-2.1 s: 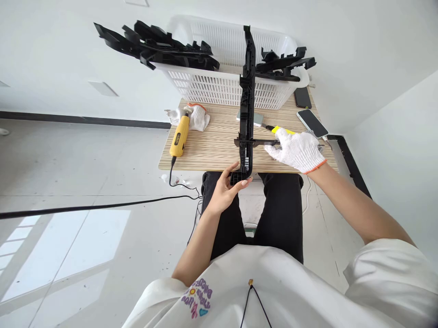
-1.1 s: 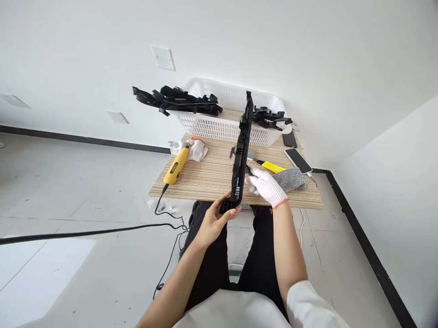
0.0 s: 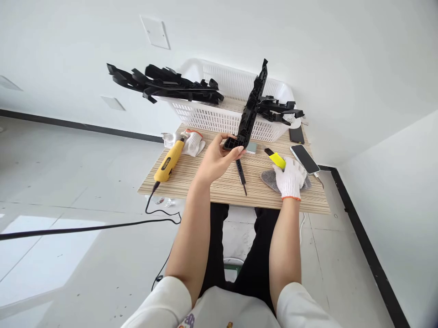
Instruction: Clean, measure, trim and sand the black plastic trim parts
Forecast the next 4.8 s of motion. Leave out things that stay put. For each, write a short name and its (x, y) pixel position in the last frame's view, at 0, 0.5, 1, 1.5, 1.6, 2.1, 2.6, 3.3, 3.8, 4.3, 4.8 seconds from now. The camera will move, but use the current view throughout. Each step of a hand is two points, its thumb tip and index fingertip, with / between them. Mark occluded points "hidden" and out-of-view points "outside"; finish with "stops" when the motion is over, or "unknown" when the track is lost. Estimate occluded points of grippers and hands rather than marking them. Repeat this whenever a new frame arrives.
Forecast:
long black plastic trim part: (252, 108) (241, 100) (244, 103) (248, 109) (248, 109) (249, 109) (249, 109) (247, 112) (248, 114) (248, 119) (240, 123)
yellow and black utility knife: (277, 159) (326, 165) (313, 160) (253, 168) (256, 169) (259, 162) (254, 169) (260, 161) (256, 167) (261, 163) (257, 171)
left hand: (243, 147)/(234, 141) (238, 158)/(227, 151) (240, 159)/(230, 152) (243, 166)/(235, 155) (241, 165)/(233, 155) (241, 165)/(234, 156) (240, 165)/(233, 155) (237, 160)/(227, 159) (233, 159)/(227, 153) (239, 164)/(239, 161) (241, 164)/(238, 170)
right hand: (278, 165)/(282, 160) (311, 160)/(311, 139) (312, 165)/(299, 154) (262, 171)/(260, 171) (264, 171)/(262, 174) (265, 169)/(264, 174) (263, 169)/(262, 174) (265, 167)/(263, 173) (265, 167)/(265, 173) (268, 167)/(267, 174) (265, 170)/(266, 177)

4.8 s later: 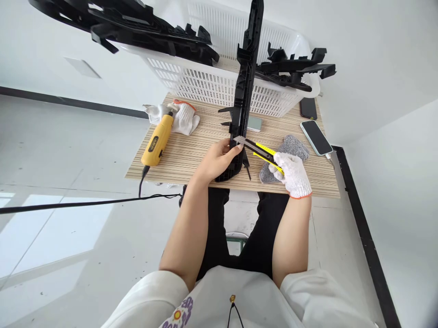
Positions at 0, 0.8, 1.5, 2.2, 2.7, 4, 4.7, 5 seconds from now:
long black plastic trim part: (243, 89) (241, 91) (228, 103) (227, 106) (227, 107) (231, 109) (227, 114) (229, 116)
yellow and black utility knife: (264, 153) (265, 152) (261, 161) (256, 168) (258, 164) (261, 158) (257, 161) (260, 158)
left hand: (245, 145)/(240, 151) (244, 142)/(240, 147) (237, 139)/(235, 146) (238, 143)/(234, 135) (236, 136)/(233, 141) (236, 137)/(236, 139) (231, 129)/(232, 136) (234, 131)/(233, 135)
right hand: (273, 153)/(273, 160) (273, 152)/(273, 159) (268, 164)/(267, 167) (266, 167)/(265, 170) (265, 166)/(263, 166) (267, 163)/(267, 163) stops

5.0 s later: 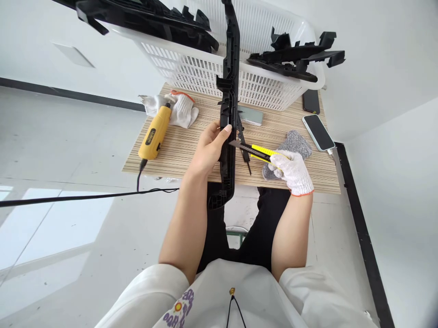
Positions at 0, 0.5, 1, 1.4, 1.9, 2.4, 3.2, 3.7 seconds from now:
long black plastic trim part: (229, 107) (224, 117) (223, 128) (222, 131) (226, 136) (226, 140) (229, 145) (231, 144)
left hand: (235, 124)/(234, 128) (234, 126)/(228, 131) (235, 127)/(231, 130) (233, 125)/(229, 133) (234, 126)/(232, 132) (236, 126)/(234, 139) (237, 126)/(232, 122) (233, 122)/(237, 123)

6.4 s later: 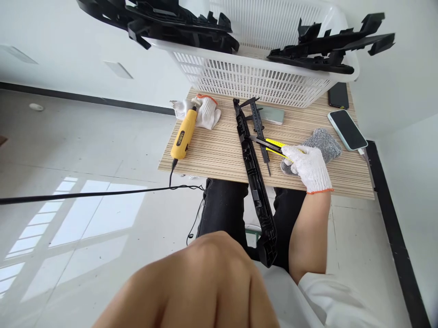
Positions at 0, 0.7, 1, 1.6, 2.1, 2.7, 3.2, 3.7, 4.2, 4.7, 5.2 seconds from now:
long black plastic trim part: (253, 175) (253, 175) (253, 175) (253, 175) (253, 175) (253, 175) (254, 176) (244, 165) (243, 171) stops
yellow and black utility knife: (274, 147) (274, 146) (274, 147) (274, 147) (274, 148) (274, 148) (274, 147) (283, 142) (280, 151) (275, 148) (274, 150)
right hand: (283, 148)/(284, 155) (282, 148)/(283, 155) (283, 148)/(283, 155) (282, 148)/(283, 156) (281, 149)/(282, 155) (282, 149)/(283, 156) (283, 148)/(282, 154) (293, 144)/(290, 150) (289, 152)/(287, 157) (284, 153)/(281, 154) (282, 155)/(280, 156)

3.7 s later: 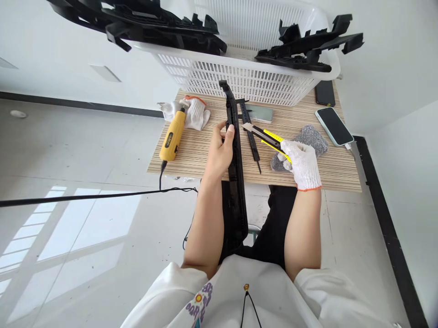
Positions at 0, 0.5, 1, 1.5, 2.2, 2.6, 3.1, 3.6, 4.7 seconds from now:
long black plastic trim part: (235, 164) (234, 170) (235, 171) (234, 173) (237, 175) (236, 175) (237, 176) (236, 181) (240, 182)
yellow and black utility knife: (271, 139) (268, 149) (264, 146) (263, 148) (260, 154) (261, 151) (259, 154) (261, 150) (263, 146)
left hand: (233, 127)/(230, 123) (235, 128)/(233, 129) (231, 124)/(234, 132) (234, 124)/(229, 138) (236, 128)/(233, 125) (231, 122)/(233, 130) (228, 122)/(235, 125) (224, 119)/(233, 128) (229, 126)/(236, 130)
right hand: (280, 142)/(279, 147) (277, 150)/(276, 154) (272, 150)/(270, 151) (271, 152)/(269, 154) (271, 154)/(269, 153) (270, 154)/(268, 152) (270, 155)/(267, 151) (270, 154)/(268, 152) (272, 150)/(271, 152)

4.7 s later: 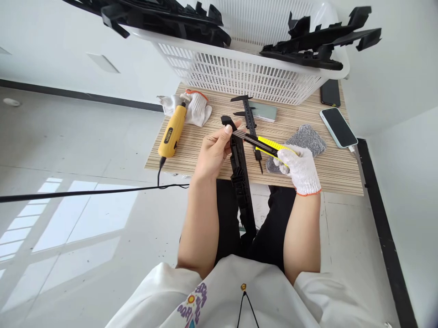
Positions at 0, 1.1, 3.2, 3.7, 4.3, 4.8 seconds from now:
long black plastic trim part: (241, 181) (238, 178) (234, 175) (234, 175) (235, 178) (237, 162)
yellow and black utility knife: (266, 146) (263, 147) (257, 142) (257, 141) (258, 140) (269, 141)
left hand: (232, 124)/(239, 129) (225, 119)/(234, 118) unknown
right hand: (276, 151)/(273, 152) (273, 152)/(270, 150) (265, 146)/(266, 147) (266, 145)/(265, 147) (266, 145)/(265, 148) (276, 147)/(273, 147)

